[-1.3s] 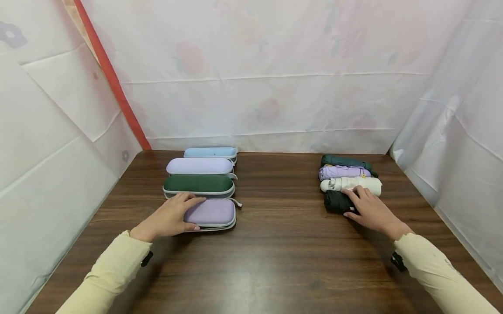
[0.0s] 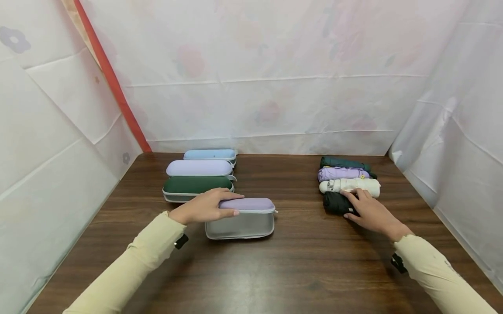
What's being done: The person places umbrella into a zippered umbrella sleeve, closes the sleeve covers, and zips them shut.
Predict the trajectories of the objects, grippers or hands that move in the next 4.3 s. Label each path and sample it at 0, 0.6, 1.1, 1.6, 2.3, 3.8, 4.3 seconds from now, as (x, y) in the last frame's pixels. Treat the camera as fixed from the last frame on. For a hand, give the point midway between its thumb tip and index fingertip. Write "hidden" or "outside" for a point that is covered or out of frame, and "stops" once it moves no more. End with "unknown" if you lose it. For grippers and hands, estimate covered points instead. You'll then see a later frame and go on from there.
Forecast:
mauve rectangular zippered case: (241, 218) (267, 215) (270, 210) stops
black folded umbrella: (349, 204) (349, 204) (348, 205) (348, 205) (337, 209) (279, 218) (274, 216)
left hand: (234, 207) (261, 200) (265, 195) (265, 195) (265, 195) (270, 196) (270, 195)
right hand: (338, 204) (340, 205) (339, 206) (340, 205) (329, 211) (271, 218) (263, 216)

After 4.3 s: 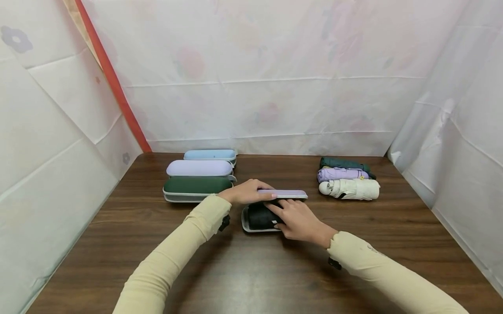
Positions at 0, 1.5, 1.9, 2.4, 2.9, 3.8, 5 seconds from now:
left hand: (270, 195) (271, 196) (271, 198) (268, 202) (267, 209) (265, 218) (248, 204)
right hand: (263, 215) (266, 218) (280, 197) (281, 199) (282, 207) (283, 217) unknown

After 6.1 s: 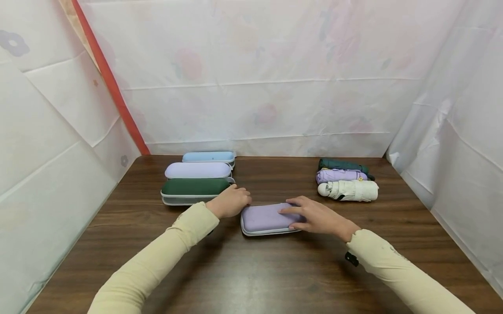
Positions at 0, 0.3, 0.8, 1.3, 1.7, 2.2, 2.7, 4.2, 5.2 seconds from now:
left hand: (239, 206) (236, 204) (231, 209) (233, 214) (234, 216) (239, 217) (239, 216) (246, 219) (247, 219)
right hand: (278, 222) (278, 221) (278, 222) (277, 222) (275, 224) (272, 227) (265, 219) (260, 210) (266, 216)

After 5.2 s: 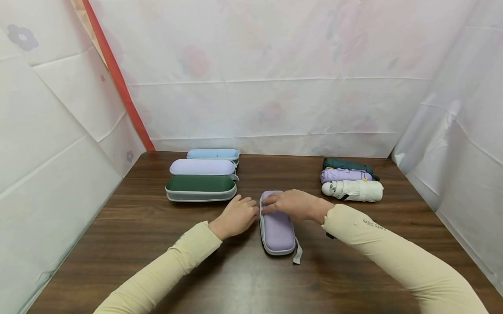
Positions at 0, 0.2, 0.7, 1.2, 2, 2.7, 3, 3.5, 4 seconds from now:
left hand: (250, 217) (249, 218) (248, 219) (238, 220) (233, 224) (237, 237) (243, 240) (241, 233) (248, 224)
right hand: (269, 214) (271, 217) (273, 219) (273, 220) (273, 219) (273, 220) (273, 220) (277, 220) (290, 219)

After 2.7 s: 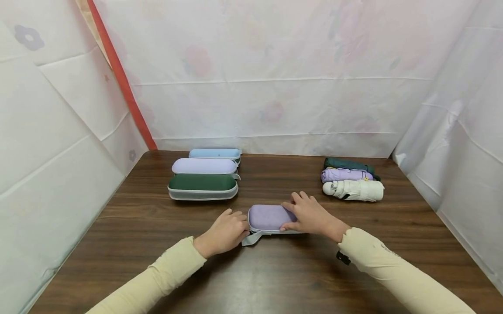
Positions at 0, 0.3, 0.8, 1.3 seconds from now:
left hand: (239, 235) (244, 238) (242, 232) (249, 223)
right hand: (274, 219) (274, 219) (279, 219) (291, 218)

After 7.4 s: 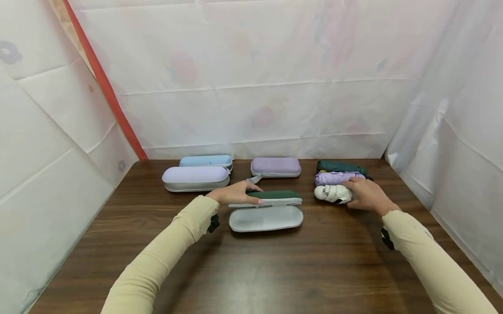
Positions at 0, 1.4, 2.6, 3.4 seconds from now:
white folded umbrella: (344, 194) (306, 214) (271, 223) (273, 223)
left hand: (257, 197) (261, 197) (264, 200) (266, 202)
right hand: (340, 196) (305, 216) (266, 220) (270, 219)

